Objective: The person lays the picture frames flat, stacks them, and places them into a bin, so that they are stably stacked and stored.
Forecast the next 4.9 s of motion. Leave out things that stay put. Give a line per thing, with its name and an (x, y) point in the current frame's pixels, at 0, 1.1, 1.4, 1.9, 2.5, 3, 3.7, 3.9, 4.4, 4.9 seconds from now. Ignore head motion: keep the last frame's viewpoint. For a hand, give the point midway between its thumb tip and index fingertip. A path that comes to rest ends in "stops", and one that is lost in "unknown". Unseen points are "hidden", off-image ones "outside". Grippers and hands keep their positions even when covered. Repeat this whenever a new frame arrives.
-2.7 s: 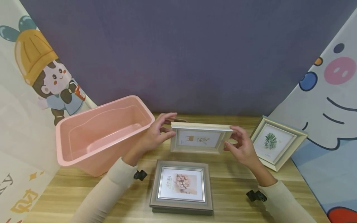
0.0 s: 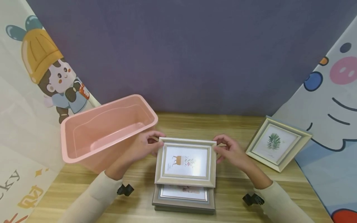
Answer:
picture frame with deer print: (186, 162) (184, 173) (184, 176) (184, 176) (184, 179) stops
left hand: (166, 142) (165, 153) (165, 155) (165, 157) (165, 159) (166, 161) (171, 148) (178, 144) (199, 132) (225, 128)
right hand: (215, 146) (210, 155) (210, 157) (209, 159) (209, 162) (209, 163) (214, 154) (219, 147) (234, 136) (252, 128)

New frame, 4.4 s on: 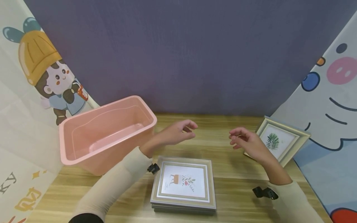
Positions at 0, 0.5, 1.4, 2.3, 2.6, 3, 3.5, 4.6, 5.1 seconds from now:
picture frame with green leaf print: (274, 142) (274, 142) (274, 142) (272, 137) (271, 137) (271, 137) (271, 137) (272, 137) (266, 133)
left hand: (198, 133) (224, 128) (256, 134) (262, 124) (263, 127) (262, 127) (260, 128) (261, 126) (257, 122)
right hand: (232, 136) (251, 129) (309, 131) (306, 128) (305, 130) (304, 130) (304, 130) (309, 130) (303, 129)

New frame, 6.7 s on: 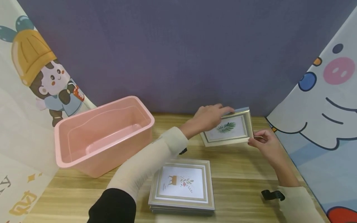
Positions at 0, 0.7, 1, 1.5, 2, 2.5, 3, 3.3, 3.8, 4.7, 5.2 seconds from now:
picture frame with green leaf print: (226, 128) (210, 126) (205, 128) (203, 130) (203, 130) (204, 131) (204, 132) (204, 131) stops
left hand: (229, 113) (219, 115) (216, 117) (212, 118) (213, 118) (214, 120) (214, 121) (212, 121) (204, 119) (189, 121) (186, 118)
right hand: (254, 139) (231, 143) (227, 144) (228, 136) (232, 125) (231, 126) (230, 127) (231, 127) (233, 127) (237, 128) (236, 129)

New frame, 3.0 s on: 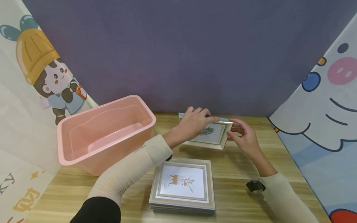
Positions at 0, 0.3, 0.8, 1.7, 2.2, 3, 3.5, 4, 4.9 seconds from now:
left hand: (215, 120) (213, 121) (206, 119) (190, 120) (187, 117) (187, 114) (187, 114) (185, 118) (185, 122)
right hand: (231, 127) (232, 127) (235, 127) (238, 128) (238, 129) stops

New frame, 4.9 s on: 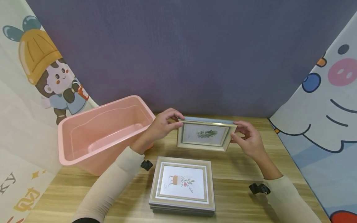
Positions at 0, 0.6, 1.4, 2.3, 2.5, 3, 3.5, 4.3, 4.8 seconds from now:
picture frame with green leaf print: (205, 134) (201, 136) (187, 163) (182, 177) (181, 179) stops
left hand: (185, 122) (180, 118) (166, 138) (161, 154) (160, 156) stops
right hand: (236, 130) (233, 128) (217, 149) (209, 162) stops

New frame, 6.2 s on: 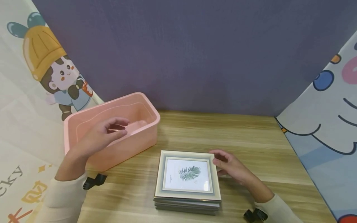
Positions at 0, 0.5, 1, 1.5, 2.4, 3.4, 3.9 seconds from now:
pink plastic bin: (112, 129) (112, 129) (111, 129) (111, 129) (125, 126) (155, 120) (168, 119)
left hand: (129, 128) (124, 135) (125, 139) (126, 139) (133, 136) (159, 131) (172, 131)

